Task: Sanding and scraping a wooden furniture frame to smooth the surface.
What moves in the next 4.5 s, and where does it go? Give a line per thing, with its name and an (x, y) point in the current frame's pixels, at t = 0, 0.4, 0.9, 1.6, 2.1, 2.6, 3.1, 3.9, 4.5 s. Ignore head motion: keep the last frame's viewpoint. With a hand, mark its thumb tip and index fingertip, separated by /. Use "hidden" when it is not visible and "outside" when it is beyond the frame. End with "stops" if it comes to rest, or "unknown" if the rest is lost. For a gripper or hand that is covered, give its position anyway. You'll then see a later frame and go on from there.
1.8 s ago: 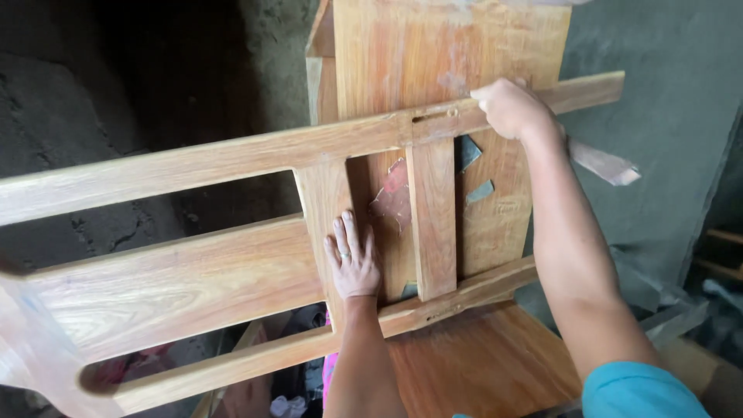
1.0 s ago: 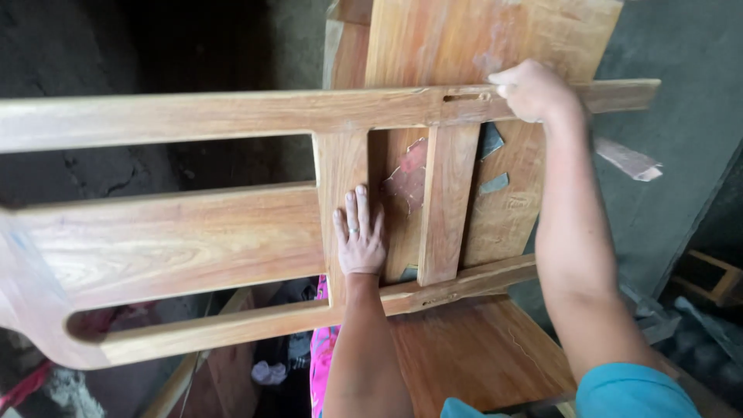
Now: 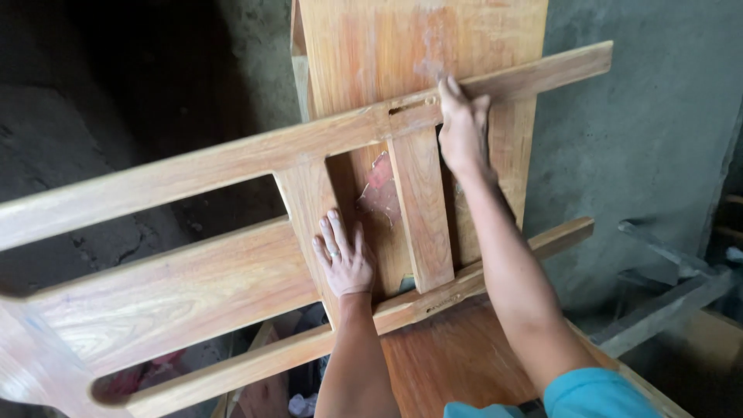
long folded sandpaper strip: (488, 168) (485, 185) (486, 180) (489, 187) (509, 167) (575, 154) (595, 114) (579, 120) (569, 139)
left hand: (360, 241)/(356, 224) (356, 241)/(357, 225) (350, 244)/(350, 228) (345, 246)/(349, 227) (342, 247)/(343, 229) (346, 245)/(348, 227) (356, 241)/(354, 224) (360, 238)/(355, 219) (360, 235)/(356, 216)
right hand: (456, 120)/(442, 76) (442, 121)/(436, 91) (460, 119)/(460, 81) (463, 118)/(463, 86) (493, 105)/(494, 63) (515, 79)/(526, 44) (527, 86)/(501, 67) (504, 91)/(473, 73) (489, 92)/(463, 70)

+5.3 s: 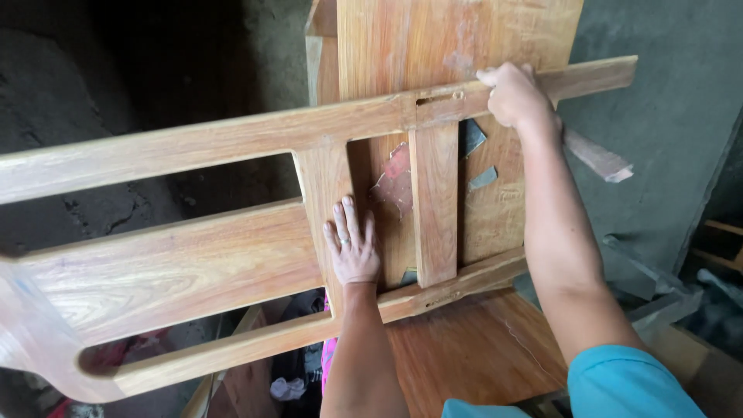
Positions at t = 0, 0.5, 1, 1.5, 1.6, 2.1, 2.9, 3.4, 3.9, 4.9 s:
long folded sandpaper strip: (574, 142) (566, 143) (573, 148) (532, 169) (518, 181) (488, 197) (483, 178) (499, 173) (518, 170) (576, 109)
left hand: (368, 231)/(366, 211) (367, 232)/(364, 213) (366, 230)/(365, 209) (369, 232)/(367, 218) (367, 233)/(368, 219) (358, 237)/(363, 220) (363, 237)/(365, 220) (362, 233)/(366, 213) (363, 231)/(366, 211) (360, 218)/(366, 191)
right hand: (508, 95)/(485, 70) (492, 105)/(467, 80) (500, 98)/(469, 70) (471, 105)/(457, 75) (472, 112)/(460, 75) (454, 125)/(454, 90) (475, 102)/(477, 69) (481, 108)/(486, 65) (500, 106)/(510, 69) (553, 72)/(556, 38)

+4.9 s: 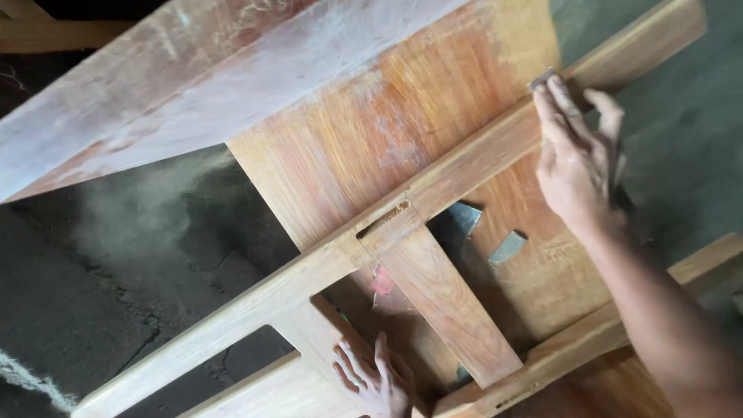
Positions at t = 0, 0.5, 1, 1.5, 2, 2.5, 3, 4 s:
long folded sandpaper strip: (613, 180) (598, 290) (572, 276) (562, 292) (576, 274) (585, 278) (579, 280) (539, 294)
left hand: (388, 355)/(380, 334) (399, 368)/(389, 353) (403, 359)/(399, 341) (400, 365)/(398, 347) (401, 365)/(397, 348) (407, 367)/(404, 349) (405, 362)/(401, 344) (401, 365)/(398, 350)
right hand: (559, 129)/(538, 95) (525, 226)/(487, 182) (487, 218)/(458, 183) (479, 229)/(454, 193) (482, 223)/(447, 193) (482, 226)/(451, 196) (484, 223)/(456, 188) (464, 231)/(445, 198)

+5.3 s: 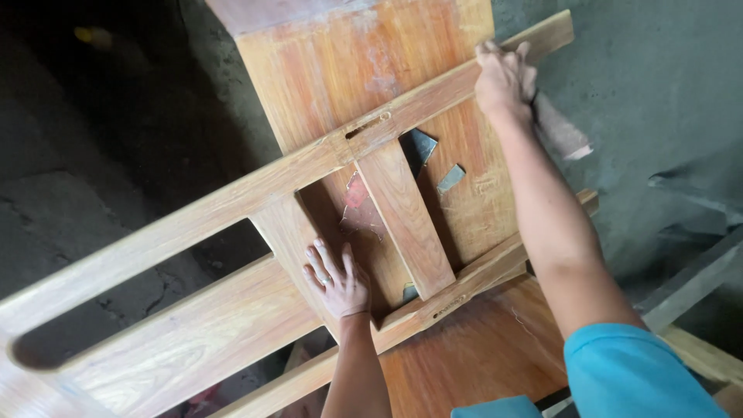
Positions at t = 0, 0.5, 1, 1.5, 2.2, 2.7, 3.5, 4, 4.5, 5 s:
long folded sandpaper strip: (543, 111) (509, 126) (543, 103) (556, 90) (570, 85) (570, 88) (564, 81) (573, 90) (635, 60) (657, 21)
left hand: (347, 262)/(345, 245) (350, 261)/(346, 243) (345, 260)/(344, 243) (348, 260)/(347, 241) (345, 261)/(342, 240) (344, 259)/(341, 239) (349, 259)/(341, 243) (357, 264)/(353, 245) (370, 257)/(365, 237) (379, 247)/(375, 233)
right hand: (498, 65)/(478, 45) (459, 84)/(437, 61) (503, 65)/(481, 22) (506, 43)/(495, 18) (543, 34)/outside (561, 37)/outside (547, 35)/outside (544, 46)/(538, 13) (570, 38)/(553, 11) (576, 27)/(551, 19)

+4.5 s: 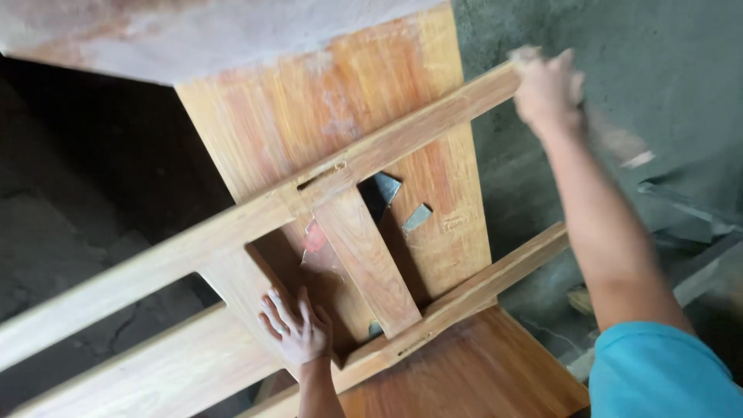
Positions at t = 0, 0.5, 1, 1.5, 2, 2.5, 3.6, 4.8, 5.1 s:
long folded sandpaper strip: (594, 121) (620, 81) (597, 111) (594, 107) (547, 159) (506, 160) (487, 157) (449, 215) (527, 159)
left hand: (307, 307)/(301, 288) (317, 298)/(312, 284) (325, 296)/(322, 282) (326, 294)/(323, 283) (325, 298)/(323, 283) (327, 294)/(323, 284) (334, 294)/(327, 280) (325, 296)/(323, 281) (322, 292)/(319, 280)
right hand: (529, 88)/(513, 56) (537, 77)/(512, 62) (516, 99)/(493, 86) (505, 109)/(477, 90) (460, 142)/(423, 116) (415, 157)/(383, 146) (382, 157)/(365, 153) (397, 175)/(376, 146) (492, 112)/(473, 74)

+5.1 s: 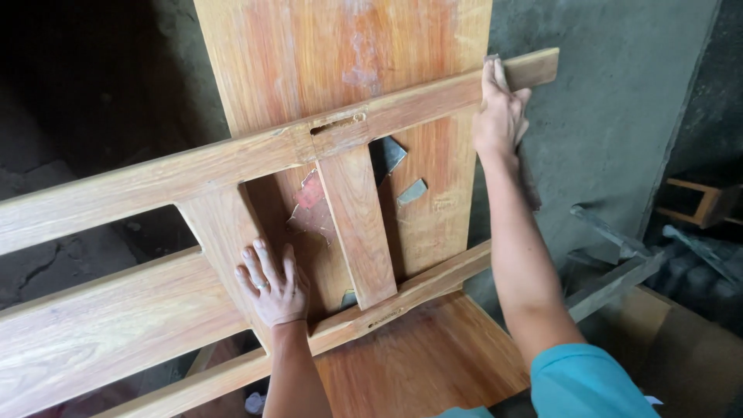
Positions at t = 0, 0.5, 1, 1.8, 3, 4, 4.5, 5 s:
long folded sandpaper strip: (519, 157) (541, 139) (541, 140) (527, 143) (526, 161) (480, 170) (421, 165) (421, 165)
left hand: (286, 260)/(286, 246) (284, 262)/(285, 247) (288, 261)/(287, 247) (281, 260)/(283, 241) (278, 261)/(283, 244) (293, 270)/(294, 250) (286, 279)/(286, 261) (288, 276)/(286, 259)
right hand: (496, 105)/(486, 62) (524, 86)/(513, 42) (529, 105)/(526, 50) (521, 106)/(526, 60) (523, 102)/(504, 67) (426, 139)/(399, 107) unknown

